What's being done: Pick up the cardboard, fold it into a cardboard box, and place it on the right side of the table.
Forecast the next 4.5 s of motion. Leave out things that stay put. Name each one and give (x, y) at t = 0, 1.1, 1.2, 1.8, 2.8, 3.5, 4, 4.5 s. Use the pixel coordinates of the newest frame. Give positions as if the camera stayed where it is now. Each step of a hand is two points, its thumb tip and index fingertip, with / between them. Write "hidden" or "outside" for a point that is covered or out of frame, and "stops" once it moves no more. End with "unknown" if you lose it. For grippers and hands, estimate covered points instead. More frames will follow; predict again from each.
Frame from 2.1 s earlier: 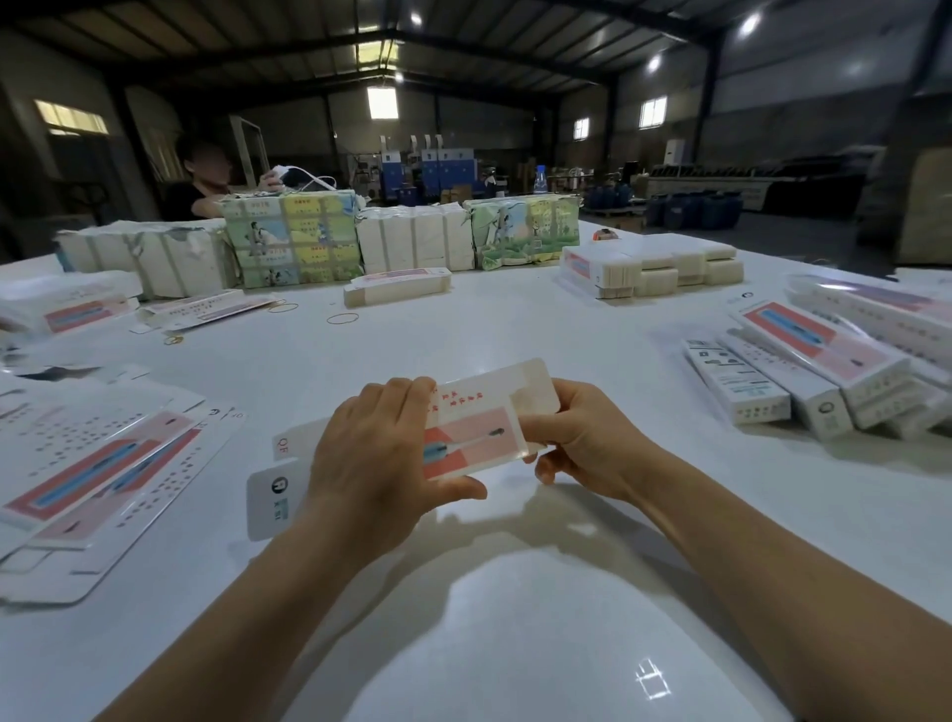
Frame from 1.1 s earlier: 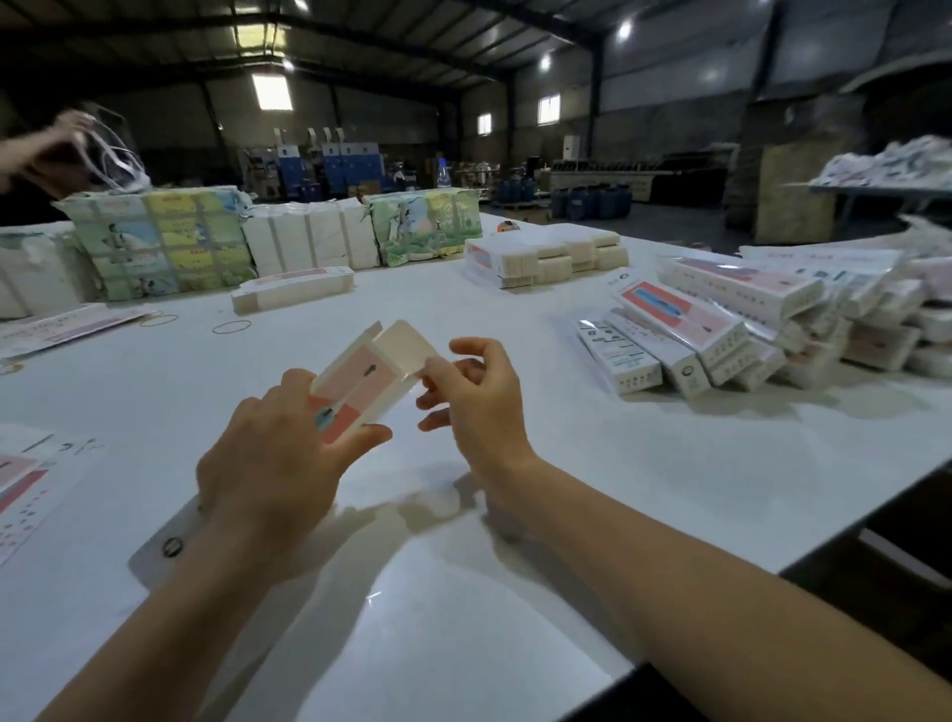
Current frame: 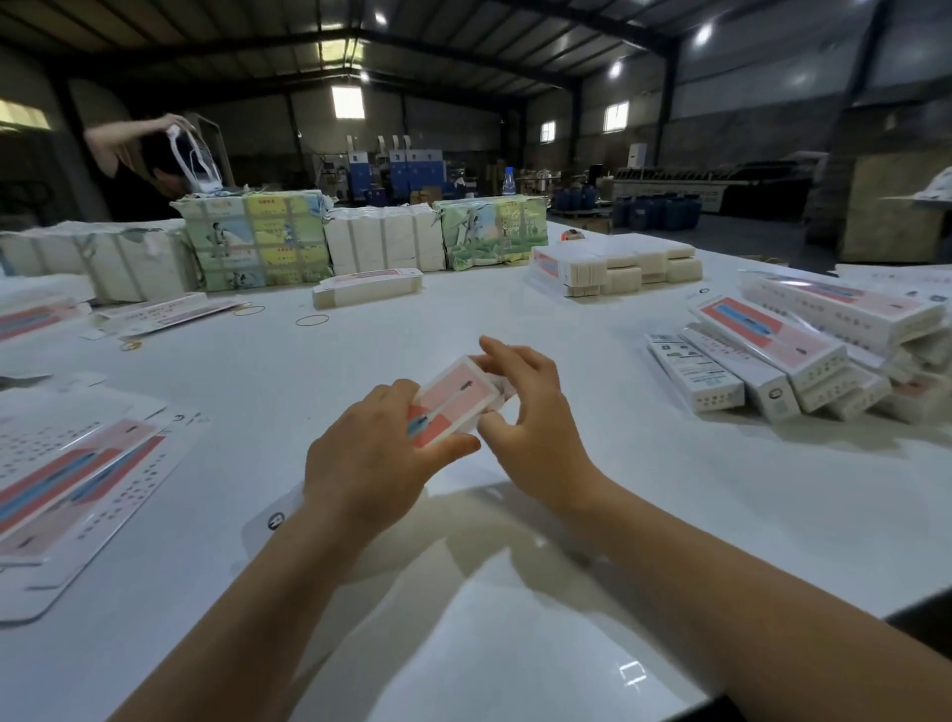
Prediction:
white and pink cardboard box: (399, 439) (388, 455) (389, 454) (386, 456) (393, 455) (820, 286) (784, 300) (784, 300)
left hand: (476, 433)/(426, 402) (477, 431)/(418, 407) (477, 432)/(418, 399) (477, 437)/(420, 388) (466, 472)/(423, 423) (434, 488)/(452, 473) (440, 479)/(455, 475) (388, 445)/(400, 453)
right hand: (480, 409)/(480, 332) (489, 364)/(466, 399) (484, 368)/(466, 381) (500, 387)/(463, 385) (444, 475)/(424, 401) (838, 301)/(846, 278) (577, 304)/(563, 289) (422, 461)/(414, 461)

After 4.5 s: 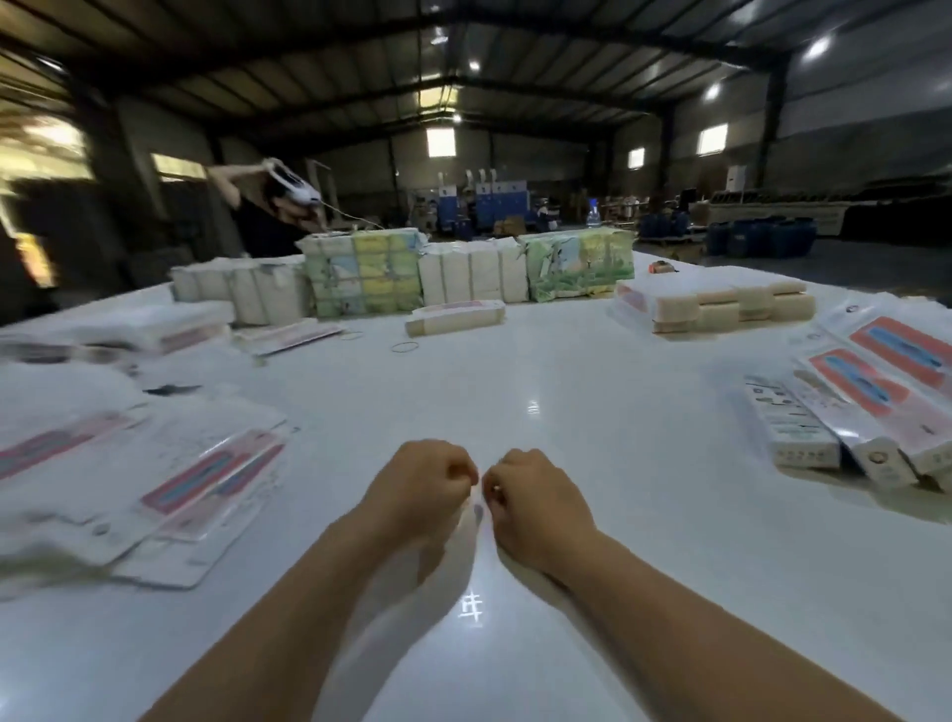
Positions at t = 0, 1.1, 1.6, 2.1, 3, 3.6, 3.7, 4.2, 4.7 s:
white and pink cardboard box: (52, 444) outside (482, 458) (459, 462) (431, 464) (437, 473) (445, 476) (450, 467) (456, 472)
left hand: (463, 474)/(474, 483) (172, 481)/(123, 448) (436, 452)/(453, 430) (520, 498)/(473, 404) (496, 467)/(446, 431) (502, 482)/(466, 455) (512, 490)/(472, 462) (514, 466)/(459, 457) (508, 471)/(460, 470)
right hand: (494, 492)/(486, 492) (478, 484)/(467, 485) (585, 406)/(547, 404) (520, 419)/(505, 432) (550, 407)/(545, 402) (508, 436)/(487, 425) (515, 444)/(503, 395) (505, 426)/(528, 368) (502, 431)/(491, 412)

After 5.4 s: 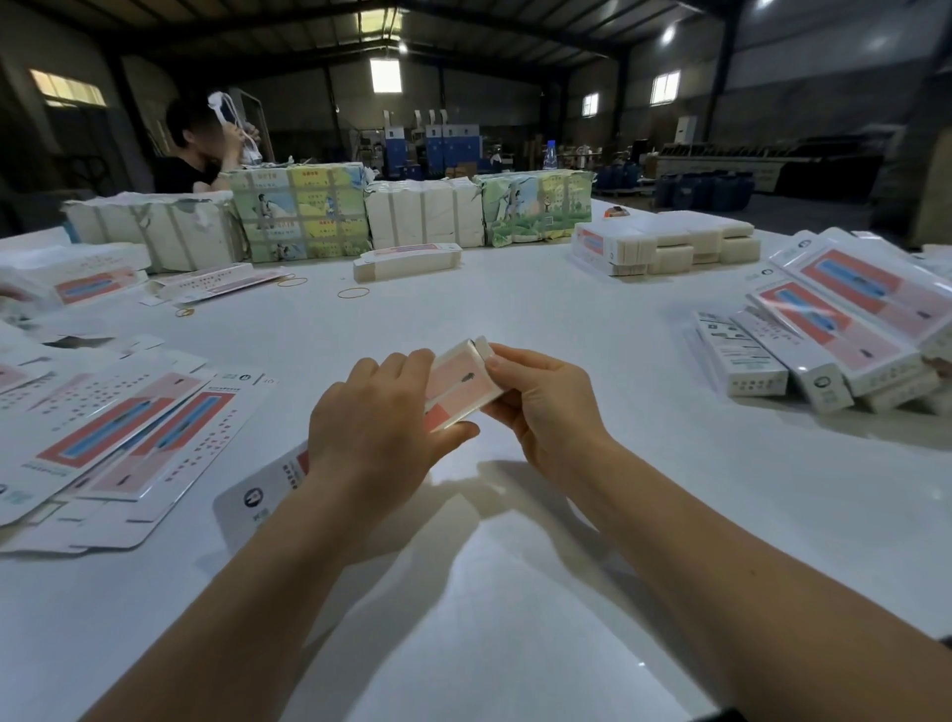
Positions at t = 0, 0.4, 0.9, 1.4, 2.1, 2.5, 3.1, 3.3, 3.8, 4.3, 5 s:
white and pink cardboard box: (390, 424) (375, 431) (372, 432) (385, 424) (346, 448) (535, 270) (887, 304) stops
white and pink cardboard box: outside outside outside outside outside outside outside outside outside outside (388, 295)
left hand: (476, 416)/(429, 354) (466, 436)/(428, 365) (461, 439)/(426, 366) (473, 390)/(420, 363) (448, 460)/(424, 401) unknown
right hand: (483, 363)/(477, 351) (488, 382)/(478, 365) (484, 379)/(469, 367) (468, 355)/(470, 352) (423, 461)/(409, 352) (537, 310)/(529, 270) (814, 296)/(812, 267) (596, 323)/(579, 320) (462, 419)/(448, 424) (487, 453)/(466, 443) (457, 416)/(448, 427)

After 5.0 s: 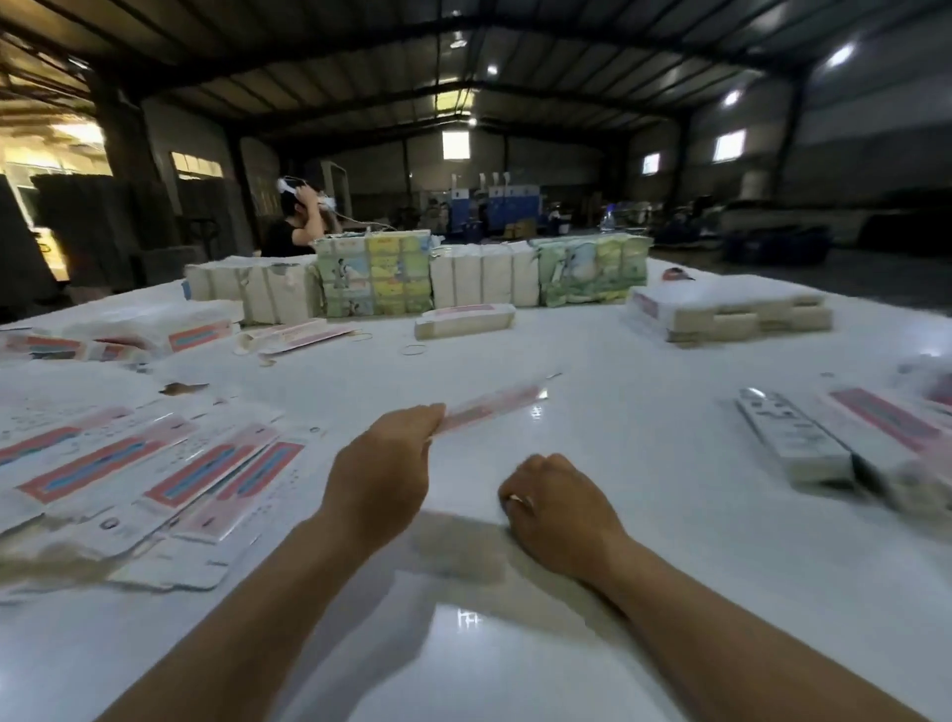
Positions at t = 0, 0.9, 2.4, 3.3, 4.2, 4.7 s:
white and pink cardboard box: (461, 414) (477, 489) (451, 498) (457, 506) stops
left hand: (418, 431)/(438, 399) (527, 514)/(483, 438) (514, 500)/(488, 453) (534, 508)/(496, 429) (532, 504)/(474, 452) (526, 520)/(478, 451)
right hand: (511, 490)/(501, 499) (551, 450)/(525, 441) (548, 457)/(518, 467) (537, 453)/(544, 429) (554, 445)/(540, 434) (571, 449)/(538, 471)

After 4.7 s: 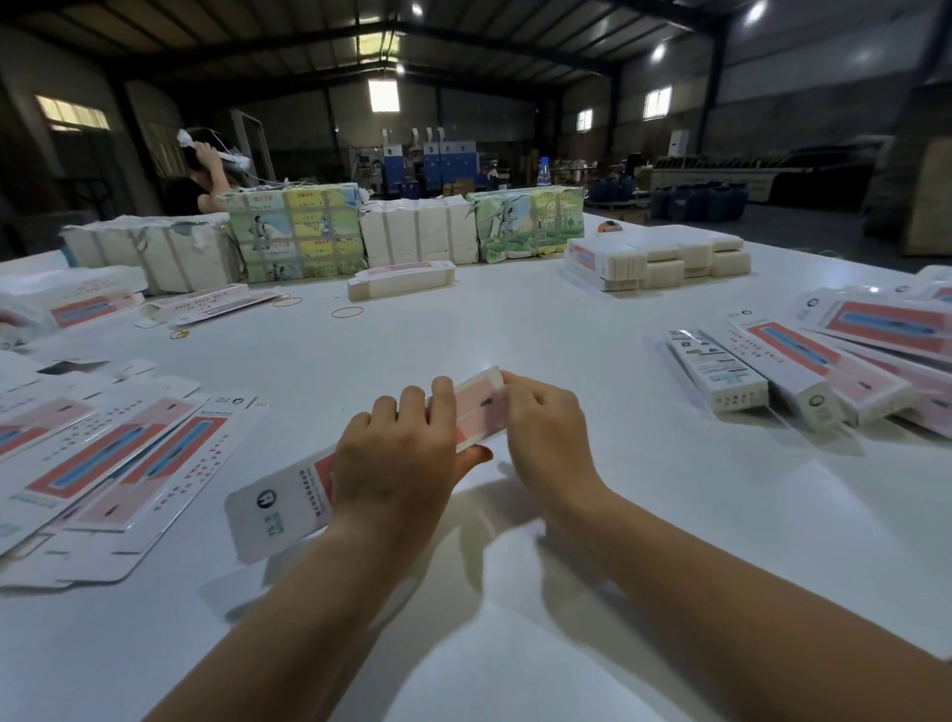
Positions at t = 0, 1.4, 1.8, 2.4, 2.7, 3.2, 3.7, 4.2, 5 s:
white and pink cardboard box: (384, 454) (890, 331) (869, 338) stops
white and pink cardboard box: (27, 429) (27, 429) (27, 429) (27, 429) outside outside (388, 325) (456, 399) (429, 414)
left hand: (470, 464)/(416, 400) (471, 434)/(442, 424) (469, 462)/(461, 464) (409, 424)/(410, 421) (30, 435)/outside outside (349, 377)/(408, 299) (423, 456)/(470, 390) (479, 450)/(428, 353)
right hand: (510, 388)/(478, 414) (922, 356)/(903, 331) (640, 306)/(622, 299) (466, 435)/(450, 438) (486, 466)/(470, 460) (471, 455)/(459, 453) (462, 435)/(457, 444) (565, 328)/(521, 358) (513, 381)/(474, 369)

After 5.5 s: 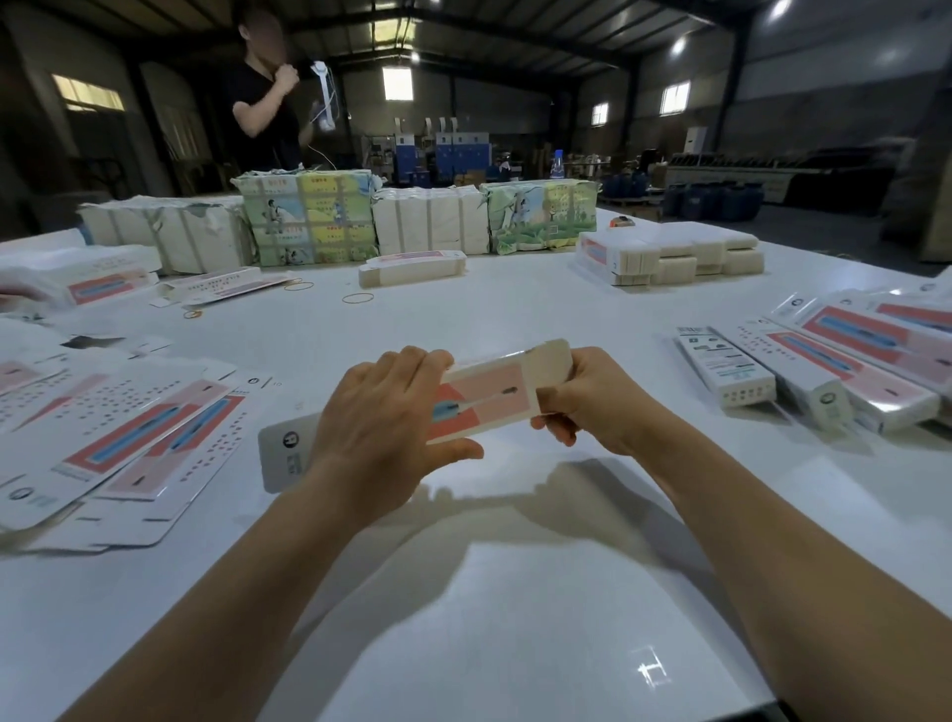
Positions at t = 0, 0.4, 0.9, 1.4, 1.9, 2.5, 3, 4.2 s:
white and pink cardboard box: (424, 409) (400, 374) (409, 396) (433, 402) (437, 410) (406, 401) (412, 387) (419, 395)
left hand: (485, 443)/(443, 374) (450, 402)/(403, 356) (470, 420)/(440, 363) (493, 420)/(450, 360) (498, 432)/(454, 367) (457, 418)/(431, 355) (448, 422)/(432, 351) (447, 448)/(427, 373)
right hand: (526, 398)/(503, 387) (560, 338)/(556, 321) (502, 360)/(478, 351) (512, 362)/(511, 304) (502, 373)/(508, 346) (500, 347)/(476, 344) (510, 346)/(498, 318) (505, 371)/(500, 330)

